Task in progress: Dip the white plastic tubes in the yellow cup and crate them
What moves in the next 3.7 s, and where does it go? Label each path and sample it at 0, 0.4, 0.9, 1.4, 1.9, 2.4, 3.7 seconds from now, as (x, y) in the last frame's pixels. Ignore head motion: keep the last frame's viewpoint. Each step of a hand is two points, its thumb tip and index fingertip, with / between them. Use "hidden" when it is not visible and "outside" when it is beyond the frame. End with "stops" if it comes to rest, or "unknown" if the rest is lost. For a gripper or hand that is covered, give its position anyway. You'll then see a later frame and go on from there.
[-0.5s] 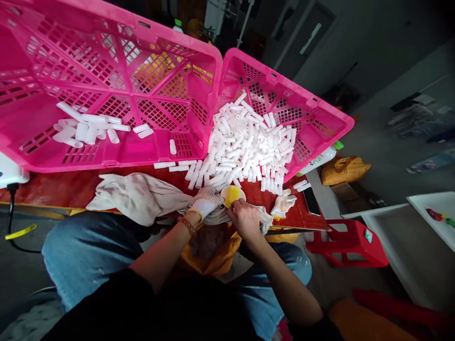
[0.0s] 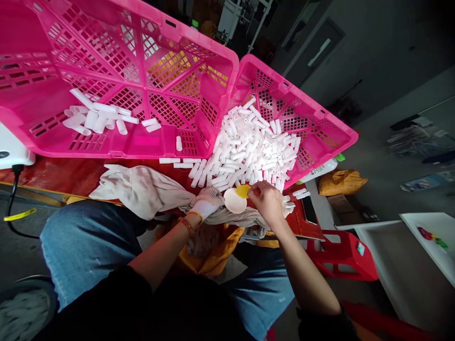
right hand: (252, 191)/(252, 192) (252, 188)/(252, 194) (251, 195)/(249, 200) (256, 191)/(256, 196) (252, 208)/(248, 211) (247, 207)/(243, 211) (243, 212)/(244, 209)

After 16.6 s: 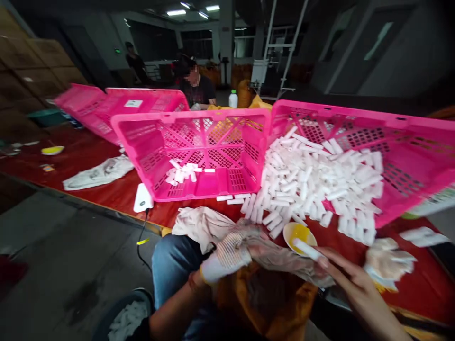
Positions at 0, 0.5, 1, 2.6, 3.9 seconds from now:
white plastic tube: (306, 249) (301, 251) (296, 241) hidden hidden
white plastic tube: hidden hidden (245, 218) (297, 316) hidden
left hand: (258, 241)/(260, 233) (197, 177)/(195, 177) (244, 220)/(244, 214) (320, 329)/(306, 334) (234, 235)/(233, 234)
right hand: (318, 263)/(309, 252) (310, 258)/(302, 250) (312, 255)/(298, 246) (311, 305)/(293, 293) (244, 211)/(243, 214)

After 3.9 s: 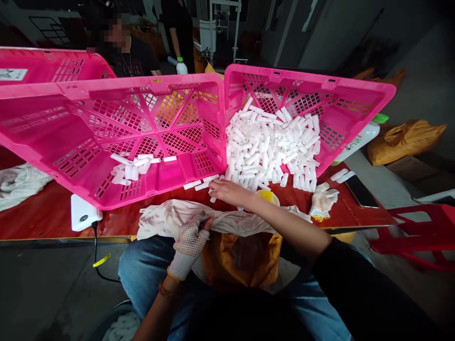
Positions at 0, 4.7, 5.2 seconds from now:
white plastic tube: (213, 198) (271, 223) hidden
right hand: (215, 194)/(214, 197) (277, 232)/(267, 221) (271, 291)/(258, 237)

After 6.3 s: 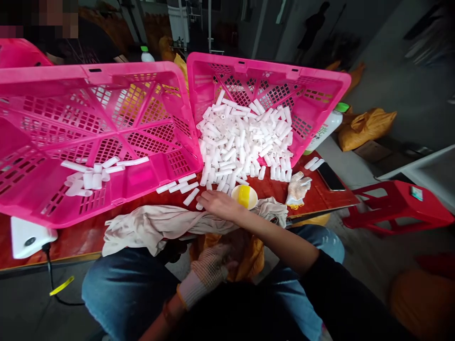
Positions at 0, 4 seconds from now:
white plastic tube: (200, 205) (248, 228)
left hand: (233, 264)/(234, 255) (223, 220)/(223, 220)
right hand: (205, 204)/(203, 203) (250, 235)/(242, 225)

